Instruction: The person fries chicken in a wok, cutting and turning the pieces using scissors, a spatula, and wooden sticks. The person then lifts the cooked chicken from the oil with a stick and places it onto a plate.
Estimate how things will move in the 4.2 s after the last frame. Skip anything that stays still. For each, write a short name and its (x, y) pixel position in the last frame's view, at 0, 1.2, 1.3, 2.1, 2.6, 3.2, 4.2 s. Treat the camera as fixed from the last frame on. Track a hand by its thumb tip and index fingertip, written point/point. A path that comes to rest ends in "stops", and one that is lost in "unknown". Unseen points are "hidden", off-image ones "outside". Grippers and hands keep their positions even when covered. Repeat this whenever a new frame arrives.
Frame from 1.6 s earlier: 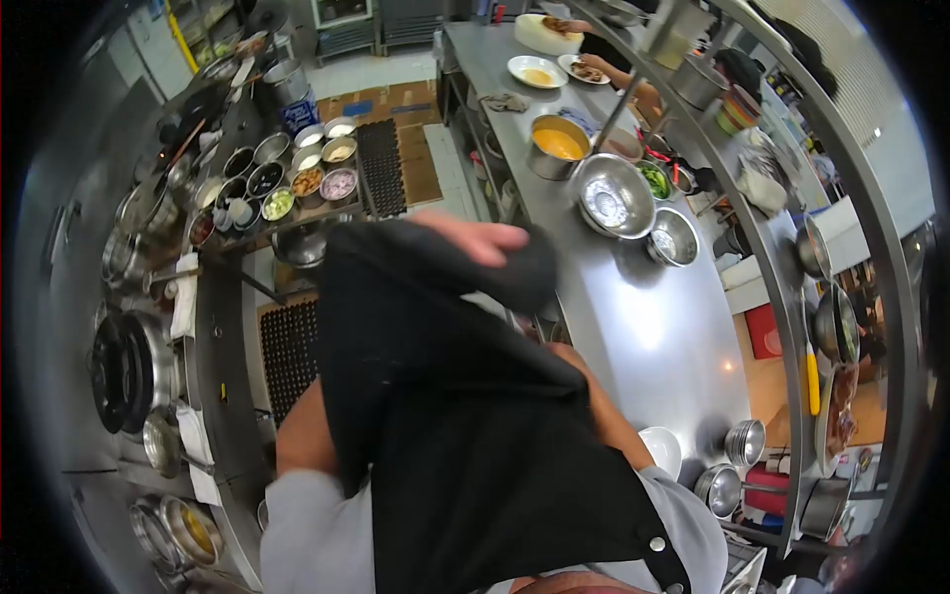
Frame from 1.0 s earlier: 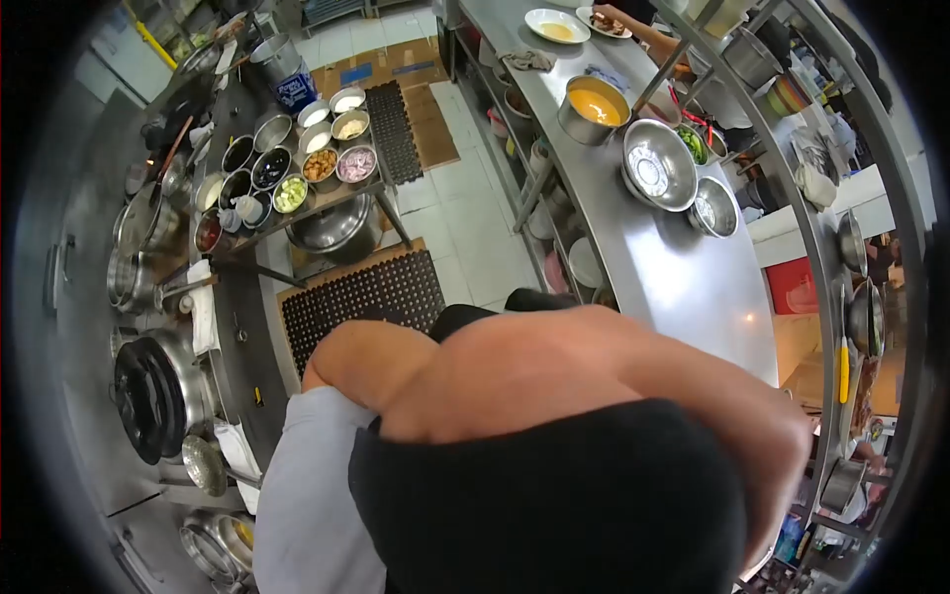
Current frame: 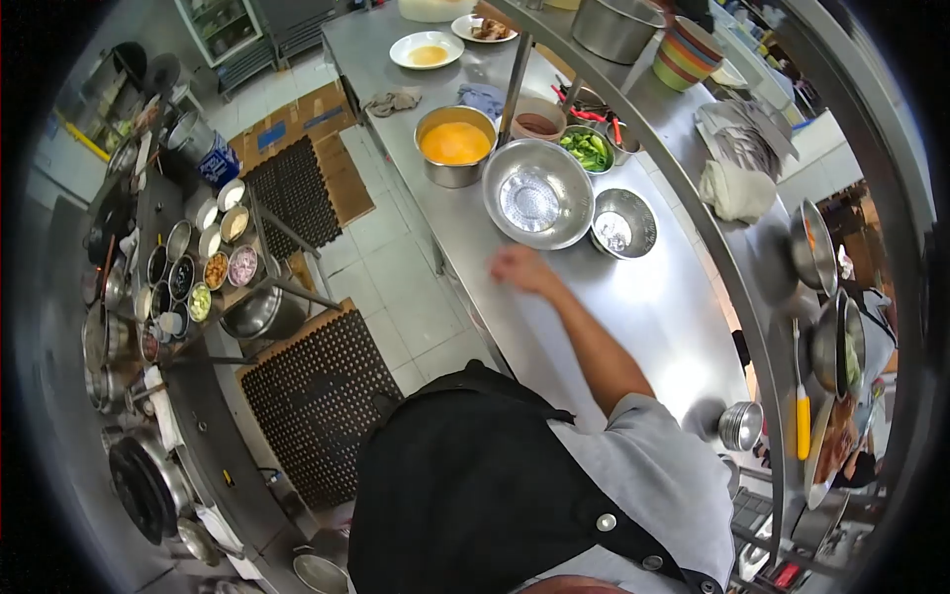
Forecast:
red-handled scissors: (610, 126) (601, 115) (609, 113) (298, 506) outside outside outside
left hand: (366, 483)/(362, 478) (379, 493)/(373, 488) (375, 477)/(368, 471) (317, 513)/(324, 501) (334, 590)/(337, 586) outside outside
right hand: (494, 262)/(493, 265) (608, 104)/(600, 107) (615, 105)/(606, 110) (311, 492)/(320, 498) outside outside outside

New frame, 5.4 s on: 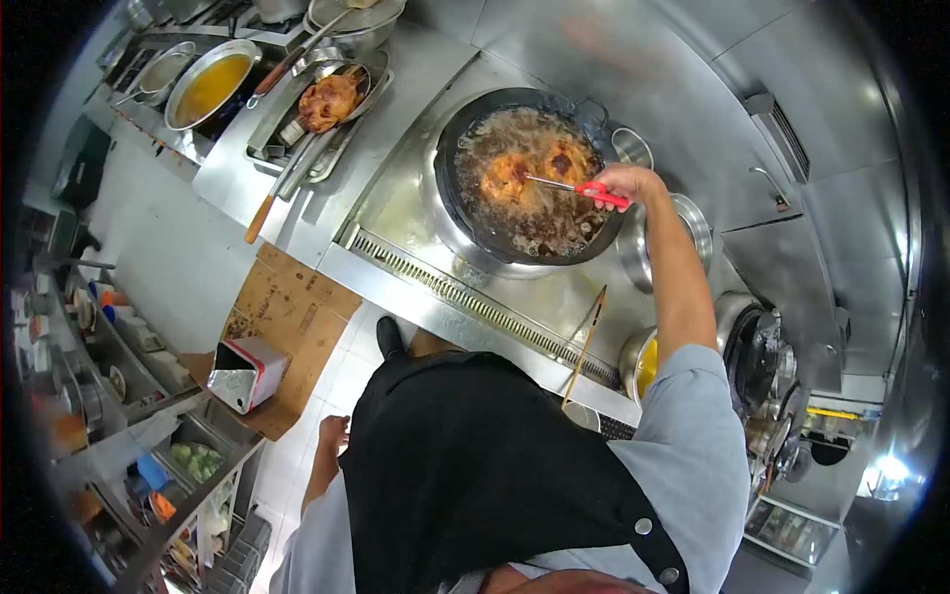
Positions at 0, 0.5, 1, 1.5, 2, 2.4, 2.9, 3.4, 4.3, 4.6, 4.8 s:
red-handled scissors: (580, 189) (566, 171) (543, 161) (538, 166) (543, 172) (542, 174) (536, 169) (542, 178) (579, 293) (569, 346) (594, 451)
left hand: (353, 418)/(349, 422) (346, 370)/(346, 372) (359, 410)/(356, 411) (356, 390)/(353, 392) (352, 395)/(349, 395) (357, 404)/(353, 401) (354, 396)/(349, 396) (351, 390)/(345, 388) (337, 330)/(332, 335) (355, 348)/(357, 341) (371, 389)/(372, 378)
right hand: (585, 188)/(592, 196) (575, 174)/(579, 181) (555, 164)/(557, 171) (554, 174)/(553, 177) (558, 180)/(556, 180) (556, 180)/(552, 183) (550, 175)/(546, 178) (554, 187)/(555, 187) (574, 314)/(579, 302) (555, 347)/(561, 332) (574, 449)/(579, 430)

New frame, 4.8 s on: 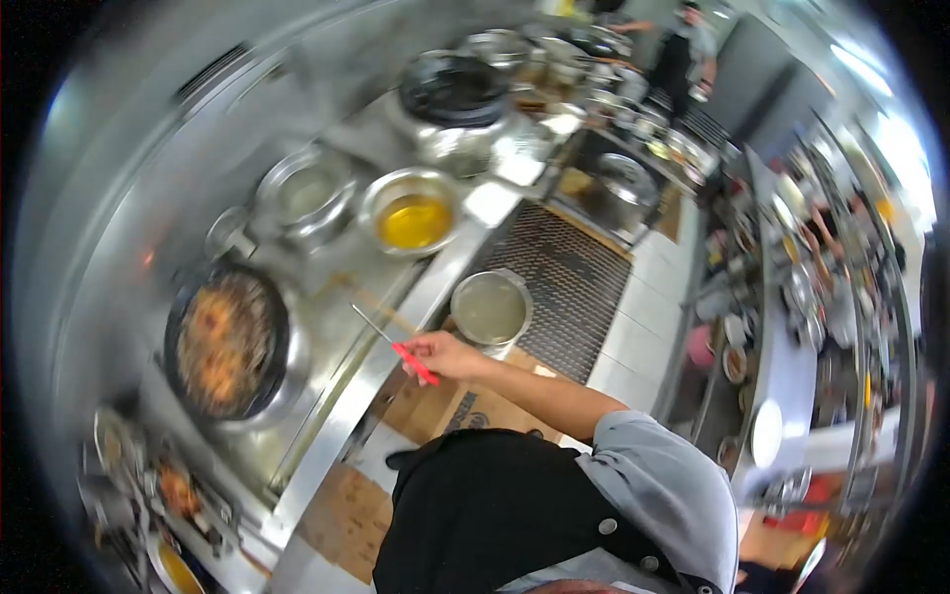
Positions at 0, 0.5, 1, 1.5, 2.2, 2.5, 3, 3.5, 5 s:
red-handled scissors: (398, 347) (687, 389) (715, 363) (761, 303) (830, 286) (827, 284) (835, 281) hidden hidden
left hand: (408, 504)/(401, 500) (480, 443)/(474, 433) (554, 365)/(549, 366) (605, 258)/(602, 261) (659, 274)/(656, 278) (672, 273)/(670, 277) (670, 288)/(668, 293) (627, 363)/(620, 368) (538, 507)/(540, 507)
right hand: (410, 361)/(398, 348) (679, 384)/(670, 383) (710, 368)/(704, 367) (756, 312)/(757, 312) (829, 285)/(825, 293) (829, 284)/(828, 289) (823, 275)/(825, 277) (743, 282)/(739, 279) (391, 314)/(393, 307)

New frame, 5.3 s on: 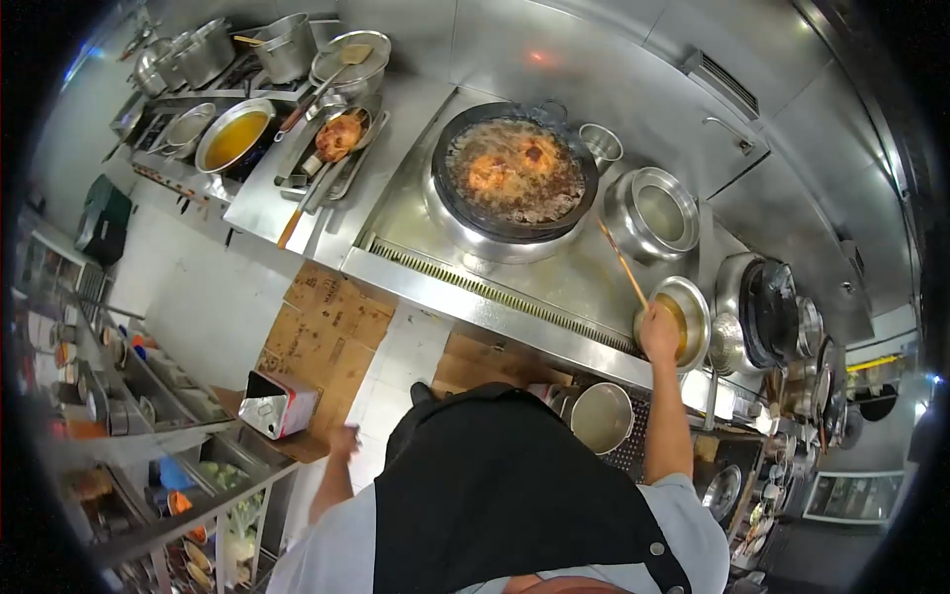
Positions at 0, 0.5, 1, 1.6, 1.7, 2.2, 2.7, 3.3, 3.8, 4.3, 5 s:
long wooden stick: (628, 272) (588, 155) (558, 149) (546, 144) (547, 140) (546, 134) (549, 143) (555, 148) (548, 145) (555, 147) (567, 158)
long metal spatula: (330, 80) (330, 80) (330, 80) (330, 80) (330, 80) (330, 80) (326, 86) (348, 91) (349, 93) (348, 84) (433, 181)
left hand: (357, 425)/(361, 429) (344, 290)/(342, 289) (286, 235)/(275, 230) (296, 235)/(288, 231) (299, 233)/(291, 231) (295, 206)/(285, 200) (303, 105)/(291, 102) (341, 98)/(329, 106) (351, 93)/(336, 101) (335, 98)/(330, 103) (362, 195)/(365, 190)
right hand: (645, 308)/(646, 307) (599, 152)/(600, 152) (575, 139)/(578, 138) (554, 129)/(562, 132) (553, 128)/(560, 131) (554, 125)/(558, 126) (560, 136)/(565, 136) (561, 148)/(568, 147) (560, 144)/(564, 144) (566, 147)/(569, 148) (574, 159)/(576, 157)

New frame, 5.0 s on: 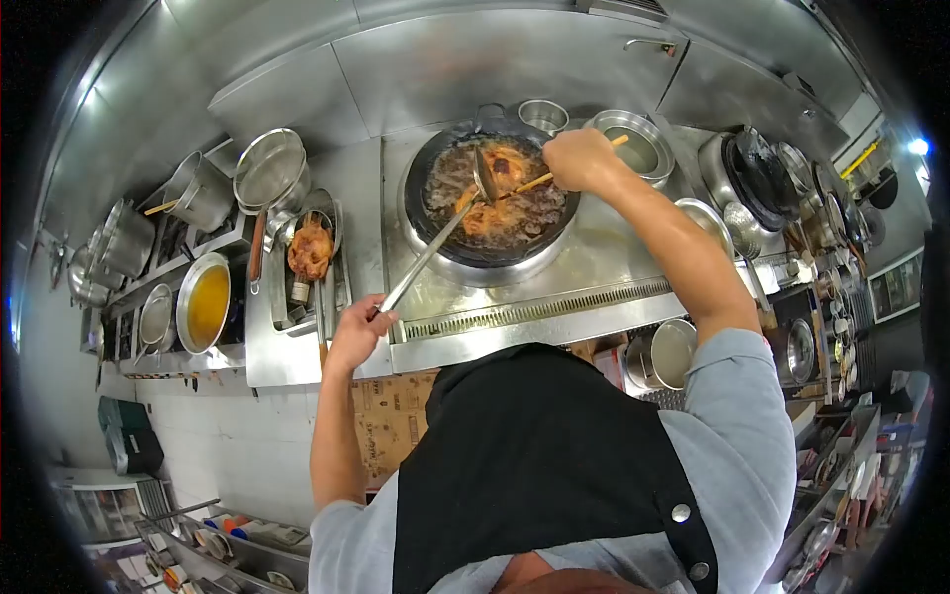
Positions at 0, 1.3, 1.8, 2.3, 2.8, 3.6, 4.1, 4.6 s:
long wooden stick: (561, 169) (537, 158) (557, 167) (552, 160) (518, 137) (531, 133) (543, 141) (540, 152)
long metal spatula: (432, 248) (408, 241) (407, 241) (403, 221) (400, 224) (403, 225) (408, 236) (395, 246)
frying chicken: (487, 212) (478, 207) (485, 207) (489, 204) (474, 201) (495, 193) (484, 204) (464, 220)
left hand: (391, 310)/(388, 302) (370, 280)/(369, 285) (355, 281)/(353, 261) (350, 248)/(351, 239) (346, 253)/(344, 243) (362, 248)/(351, 247) (362, 267)/(350, 255) (342, 280)/(335, 272)
right hand: (569, 168)/(567, 164) (550, 150)/(548, 148) (572, 163)/(569, 161) (564, 156)/(561, 151) (525, 123)/(527, 122) (538, 125)/(538, 120) (549, 135)/(549, 131) (541, 147)/(544, 139)

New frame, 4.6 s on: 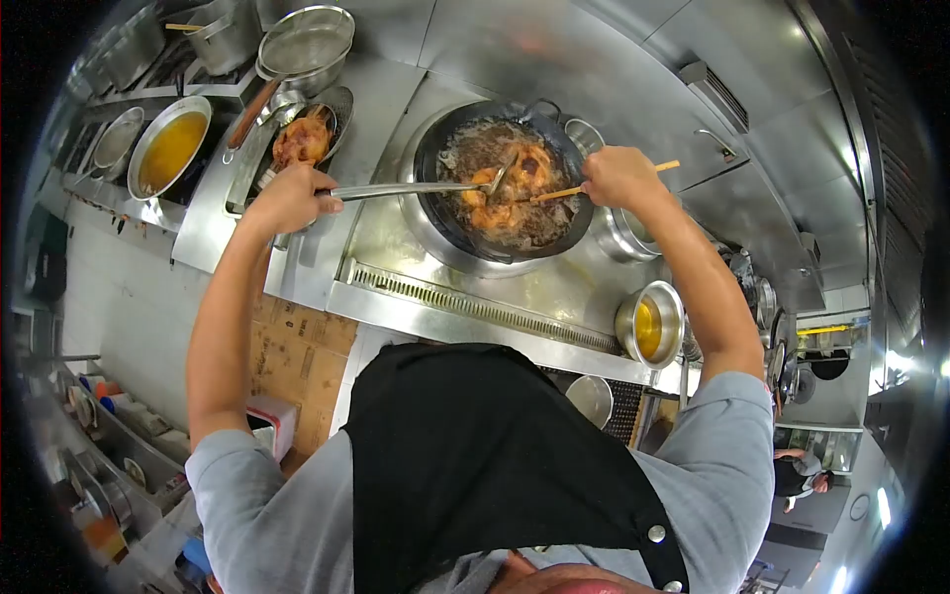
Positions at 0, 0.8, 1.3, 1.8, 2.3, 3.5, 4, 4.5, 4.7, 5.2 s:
long wooden stick: (594, 186) (574, 259) (522, 280) (566, 292) (561, 201) (586, 211) (600, 223) (615, 227) (622, 235) (617, 269)
long metal spatula: (398, 189) (398, 177) (407, 175) (412, 184) (410, 187) (421, 208) stops
frying chicken: (494, 208) (481, 203) (496, 201) (511, 202) (504, 193) (516, 204) (524, 204) (522, 201) (520, 201) (513, 199)
left hand: (336, 202)/(330, 187) (336, 189)/(329, 178) (342, 194)/(333, 181) (344, 195)/(336, 190) (345, 204)/(338, 191) (362, 235)/(354, 219) (362, 241)/(352, 222) (362, 241)/(354, 229) (362, 243)/(354, 230) (359, 247)/(352, 236)
right hand: (599, 183)/(604, 177) (585, 262)/(586, 262) (532, 297)/(525, 299) (571, 290)/(566, 285) (561, 204)/(563, 203) (592, 206)/(589, 203) (601, 223)/(599, 219) (616, 222)/(614, 219) (619, 229)/(618, 226) (625, 276)/(620, 271)

